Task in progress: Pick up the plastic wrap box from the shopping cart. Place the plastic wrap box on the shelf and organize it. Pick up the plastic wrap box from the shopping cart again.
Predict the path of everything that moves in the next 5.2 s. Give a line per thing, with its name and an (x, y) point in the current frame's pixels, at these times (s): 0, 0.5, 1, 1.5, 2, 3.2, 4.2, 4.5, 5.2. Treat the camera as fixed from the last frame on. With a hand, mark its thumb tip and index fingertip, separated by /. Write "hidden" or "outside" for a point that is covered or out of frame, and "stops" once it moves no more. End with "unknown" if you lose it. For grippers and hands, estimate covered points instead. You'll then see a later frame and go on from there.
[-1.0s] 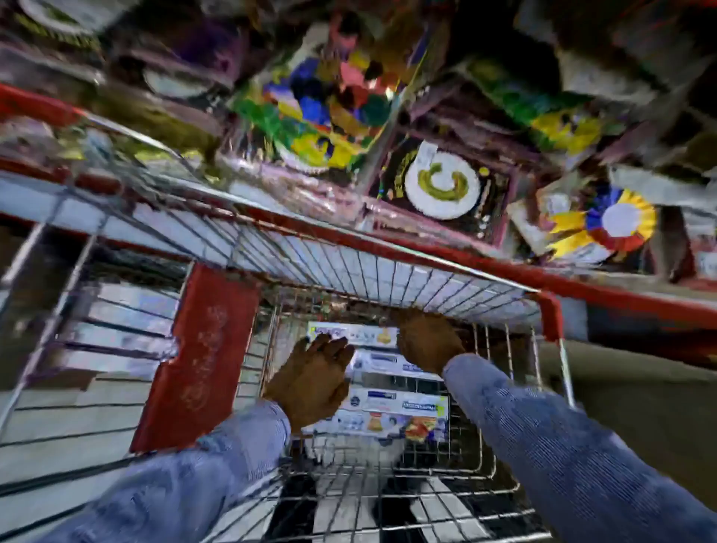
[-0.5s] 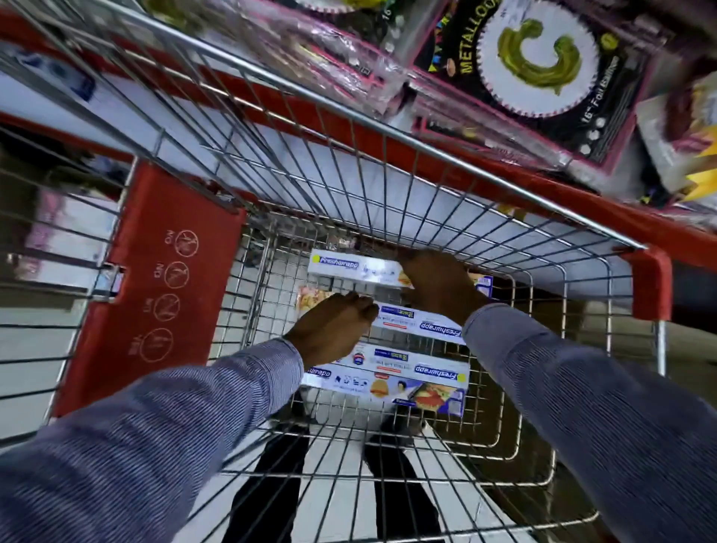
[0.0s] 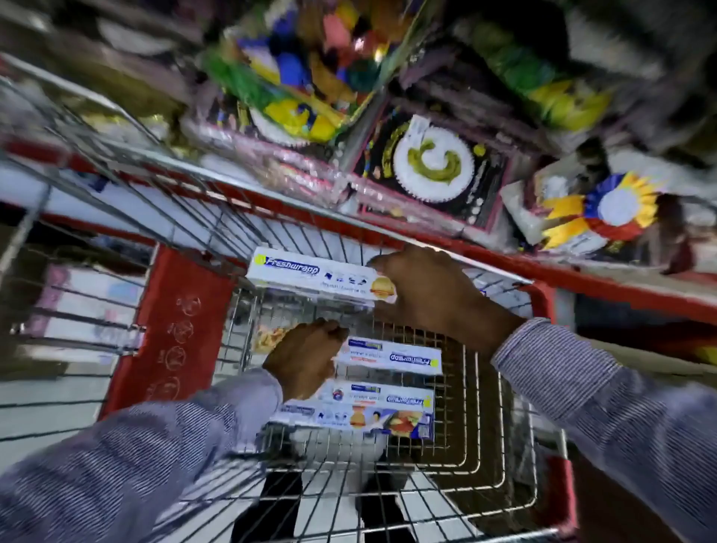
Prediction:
white Freshwrapp box: (350, 282) hidden hidden outside hidden hidden hidden hidden hidden
white Freshwrapp box: (347, 352) outside hidden hidden outside outside stops
white Freshwrapp box: (354, 395) (354, 395) (354, 395) (354, 395) (354, 395) (354, 395) (355, 366) (356, 354) outside
white Freshwrapp box: (351, 418) (351, 418) (351, 418) (351, 418) (351, 418) (351, 418) (348, 417) (350, 416) (422, 149)
left hand: (316, 378)/(333, 340) (391, 47)/outside unknown

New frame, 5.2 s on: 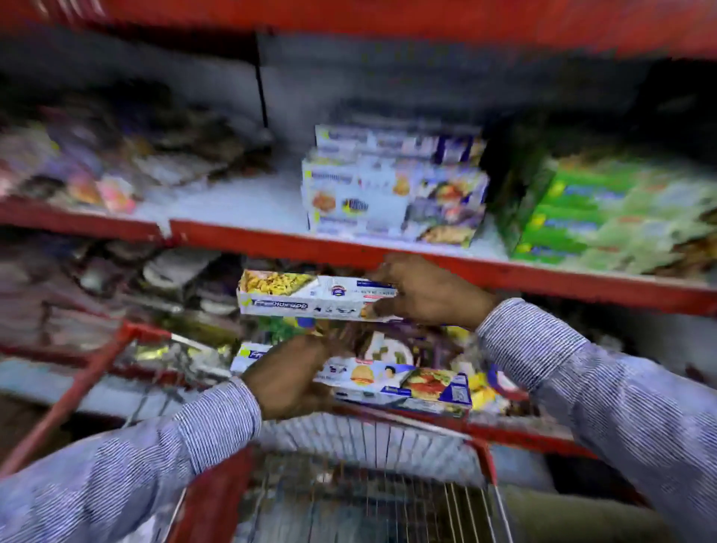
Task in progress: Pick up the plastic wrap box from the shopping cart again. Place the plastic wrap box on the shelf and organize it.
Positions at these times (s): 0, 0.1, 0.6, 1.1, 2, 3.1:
white Freshwrapp box: (345, 298) (352, 248) (408, 135) (390, 136) (403, 127) (403, 127)
white Freshwrapp box: (353, 378) (360, 333) (397, 216) (387, 178) (400, 149) (398, 158)
left hand: (332, 397)/(357, 350) (338, 346)/(361, 305) (370, 229)/(390, 200) (373, 187)/(388, 158) (382, 151)/(387, 128) (354, 183)/(354, 144)
right hand: (371, 311)/(372, 296) (380, 261)/(385, 249) (422, 143)/(417, 127) (402, 142)/(407, 134) (436, 152)/(441, 138) (417, 193)/(441, 145)

